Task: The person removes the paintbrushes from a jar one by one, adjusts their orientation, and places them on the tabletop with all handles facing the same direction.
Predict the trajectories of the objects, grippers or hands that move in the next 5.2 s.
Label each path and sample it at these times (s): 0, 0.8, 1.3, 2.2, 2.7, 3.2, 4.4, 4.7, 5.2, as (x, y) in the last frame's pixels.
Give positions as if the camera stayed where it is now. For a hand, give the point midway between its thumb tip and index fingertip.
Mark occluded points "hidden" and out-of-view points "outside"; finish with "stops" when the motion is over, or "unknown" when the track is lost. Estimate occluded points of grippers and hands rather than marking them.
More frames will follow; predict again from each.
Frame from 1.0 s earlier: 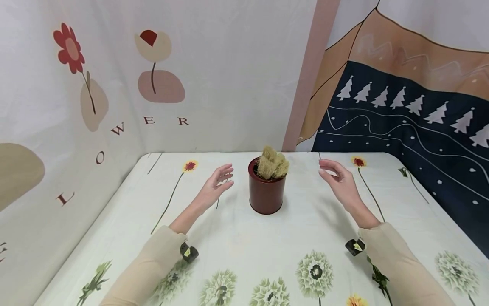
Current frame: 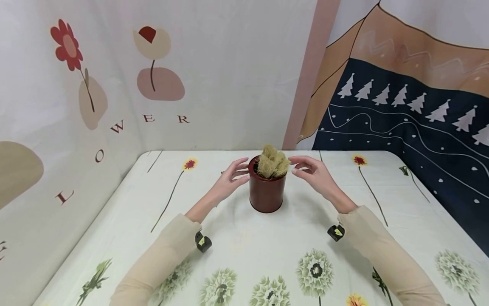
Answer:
paintbrush with orange handle: hidden (282, 162) (282, 161) (287, 158) (289, 153) (291, 147) (312, 143) (312, 150) (309, 164)
right hand: (286, 164) (282, 164) (283, 164) (292, 148) (296, 137) (301, 127) (323, 112) (320, 120) (315, 134)

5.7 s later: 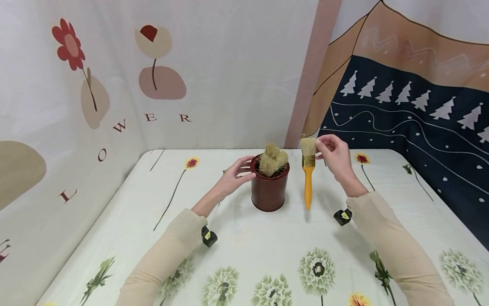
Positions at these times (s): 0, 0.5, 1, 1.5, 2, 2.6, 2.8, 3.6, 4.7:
paintbrush with orange handle: (309, 170) (305, 178) (304, 180) (301, 184) (298, 190) (298, 195) (298, 195) (301, 202) (301, 202)
right hand: (314, 143) (306, 149) (302, 153) (298, 158) (296, 166) (295, 170) (296, 170) (292, 162) (271, 166)

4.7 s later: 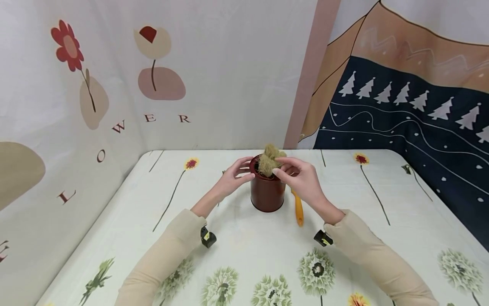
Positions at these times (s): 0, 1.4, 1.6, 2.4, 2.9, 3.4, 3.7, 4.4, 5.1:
paintbrush with orange handle: (267, 167) (266, 166) (267, 165) (271, 161) (275, 155) (283, 149) (295, 142) (311, 146) (316, 166)
right hand: (270, 166) (268, 165) (270, 162) (279, 150) (288, 139) (300, 127) (315, 115) (325, 115) (317, 133)

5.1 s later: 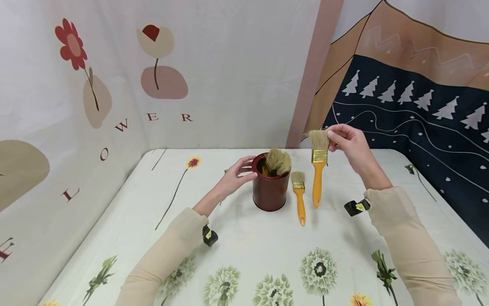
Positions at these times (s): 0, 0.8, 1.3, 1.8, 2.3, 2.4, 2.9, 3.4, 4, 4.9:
paintbrush with orange handle: (319, 166) (321, 178) (321, 185) (320, 191) (321, 195) stops
right hand: (321, 132) (323, 148) (320, 155) (317, 163) (316, 169) (316, 170) (316, 171) (316, 168) (308, 169) (297, 164)

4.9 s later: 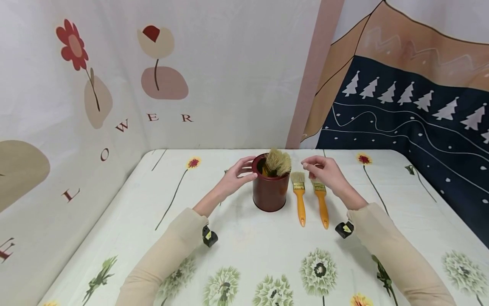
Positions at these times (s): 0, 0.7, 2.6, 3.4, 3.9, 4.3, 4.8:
paintbrush with orange handle: hidden hidden (272, 162) (271, 162) (274, 158) (279, 153) (288, 147)
right hand: (297, 164) (285, 160) (272, 160) (275, 151) (281, 143) (290, 135) (307, 125)

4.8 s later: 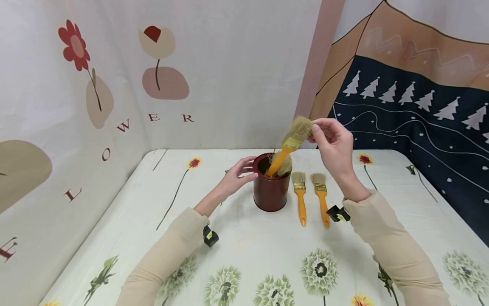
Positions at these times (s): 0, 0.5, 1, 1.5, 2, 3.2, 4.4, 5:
paintbrush with orange handle: (289, 147) (303, 138) (322, 129) (334, 135) (341, 146) (347, 181) (344, 197) (345, 200)
right hand: (307, 125) (328, 115) (352, 108) (358, 111) (355, 119) (346, 151) (338, 172) (340, 174)

